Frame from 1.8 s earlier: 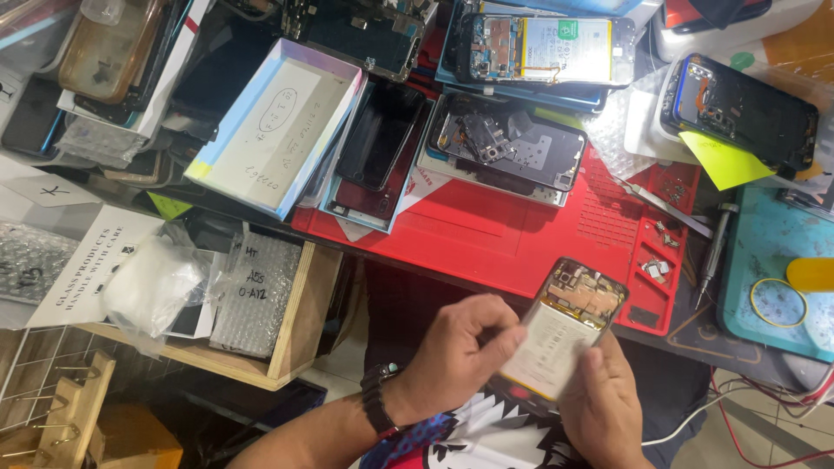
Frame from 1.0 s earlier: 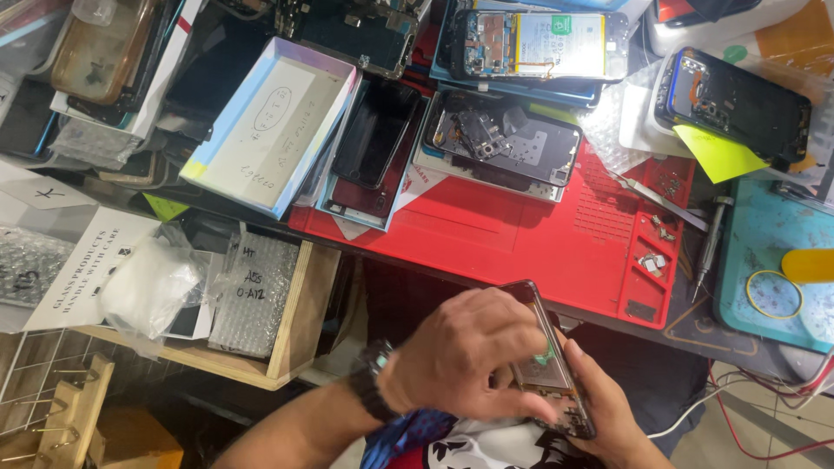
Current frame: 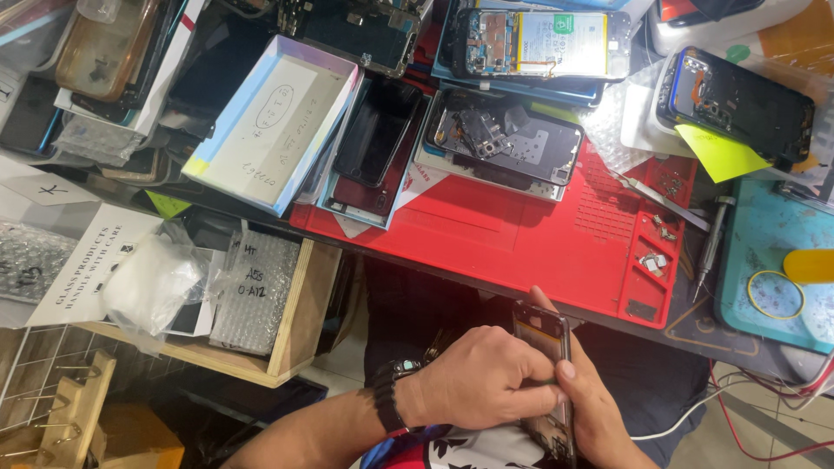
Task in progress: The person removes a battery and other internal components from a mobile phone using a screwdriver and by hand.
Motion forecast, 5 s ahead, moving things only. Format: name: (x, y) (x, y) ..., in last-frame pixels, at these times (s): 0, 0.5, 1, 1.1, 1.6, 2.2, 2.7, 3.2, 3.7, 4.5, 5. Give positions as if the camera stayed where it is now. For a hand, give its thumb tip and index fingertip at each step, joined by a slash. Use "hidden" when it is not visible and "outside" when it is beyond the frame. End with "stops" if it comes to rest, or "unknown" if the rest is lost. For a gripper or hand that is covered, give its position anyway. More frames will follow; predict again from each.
opened phone frame: (547, 378) (578, 384) (593, 363) (595, 358) (586, 362) (564, 368) (557, 371) (575, 363) (567, 370) (550, 388) (529, 349)
white battery with yellow edges: (541, 352) (527, 345) (458, 212) (457, 221) (459, 227) stops
left hand: (552, 395)/(528, 398) (501, 349)/(496, 358) (438, 232)/(440, 214) (453, 239)/(456, 219) (575, 420)/(575, 405) (564, 416)/(560, 414) (562, 421)/(564, 412) (563, 400)/(565, 383) (539, 344)/(547, 325) (535, 373)/(548, 284) (519, 379)/(540, 282)
right hand: (564, 358)/(538, 300) (624, 345)/(573, 292) (660, 334)/(609, 275) (663, 333)/(613, 275) (660, 340)/(593, 280) (623, 339)/(561, 283) (620, 338)/(555, 286) (641, 337)/(579, 288) (633, 341)/(567, 294) (587, 345)/(541, 342) (551, 402)/(571, 327)

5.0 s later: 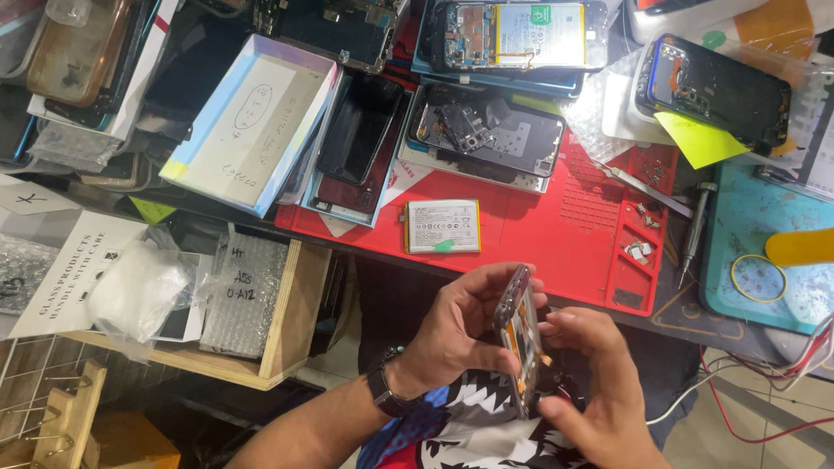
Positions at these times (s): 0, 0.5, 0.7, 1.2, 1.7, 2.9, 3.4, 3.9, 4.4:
opened phone frame: (520, 341) (526, 352) (538, 349) (546, 358) (565, 332) (561, 304) (661, 276) (682, 288) (648, 302)
phone display panel with orange flex cable: hidden hidden hidden (537, 349) (550, 319) (543, 287) (527, 289) (491, 264) (485, 256)
left hand: (509, 372)/(530, 274) (530, 372)/(532, 266) (538, 365)/(539, 267) (552, 373)/(545, 273) (577, 350)/(563, 249) (553, 309)/(542, 221) (521, 315)/(492, 218) (469, 306)/(440, 182) (464, 300)/(432, 170)
right hand: (543, 393)/(562, 318) (521, 398)/(532, 319) (530, 395)/(537, 314) (542, 395)/(536, 314) (564, 383)/(558, 298) (558, 338)/(590, 269) (646, 326)/(718, 239) (632, 325)/(704, 224) (596, 328)/(668, 251)

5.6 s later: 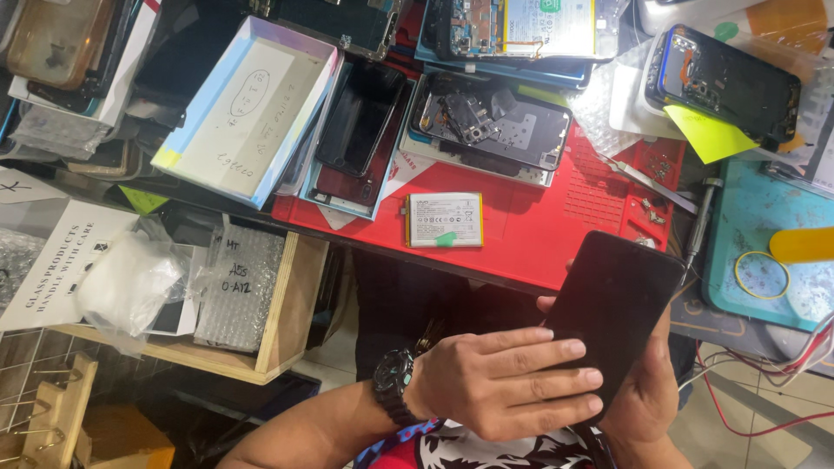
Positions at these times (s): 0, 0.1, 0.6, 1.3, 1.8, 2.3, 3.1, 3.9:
opened phone frame: (612, 332) (610, 334) (595, 327) (645, 298) (611, 261) (583, 242) (598, 259) (598, 259)
phone display panel with orange flex cable: (607, 326) (606, 328) (602, 319) (618, 342) (453, 215) (476, 231) (717, 297) outside
left hand: (560, 403)/(600, 400) (565, 398)/(604, 395) (554, 385)/(599, 381) (543, 395)/(572, 402) (397, 239)/(389, 187) (418, 255)/(415, 214) (600, 385)/(589, 323) (505, 313)/(500, 292)
right hand: (666, 339)/(630, 265) (670, 341)/(629, 265) (655, 316)/(585, 277) (690, 301)/(632, 271) (640, 275)/(623, 217) (583, 238)/(639, 177) (700, 349)/(740, 341) (732, 324)/(805, 298)

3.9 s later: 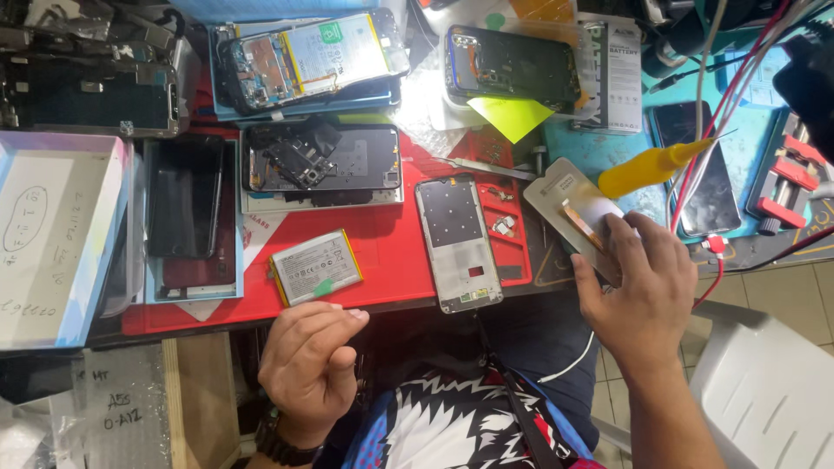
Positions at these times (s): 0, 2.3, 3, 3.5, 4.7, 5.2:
opened phone frame: (459, 244) (459, 244) (459, 244) (459, 244) (450, 271) (434, 279)
phone display panel with orange flex cable: (582, 221) (581, 252) stops
black and green electric screwdriver: hidden hidden (583, 365) (577, 370) (596, 336) (601, 339)
left hand: (362, 341)/(360, 319) (468, 405)/(478, 382) (519, 415)/(499, 380) (420, 322)/(428, 314) (434, 320)/(465, 310) (442, 323)/(475, 309)

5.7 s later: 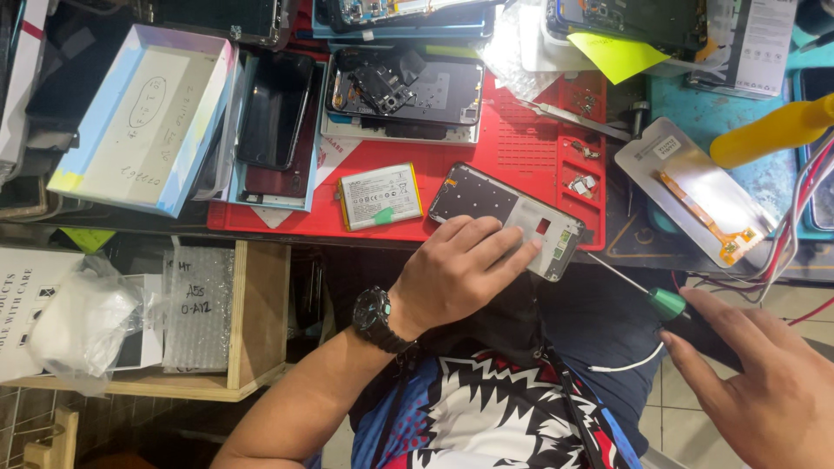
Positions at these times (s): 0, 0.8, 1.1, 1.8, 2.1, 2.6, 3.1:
black and green electric screwdriver: (701, 331) (626, 399) (620, 403) (695, 342) (689, 305) (709, 294) (703, 287)
left hand: (515, 266)/(540, 242) (525, 351)/(527, 347) (518, 346)/(518, 347) (556, 336)/(567, 315) (527, 279)/(557, 230) (533, 273)/(558, 221) (529, 277)/(557, 222)
right hand: (667, 335)/(688, 287) (615, 414)/(626, 370) (605, 421)/(620, 373) (663, 350)/(694, 308) (661, 308)/(692, 269) (683, 303)/(709, 266) (672, 295)/(701, 258)

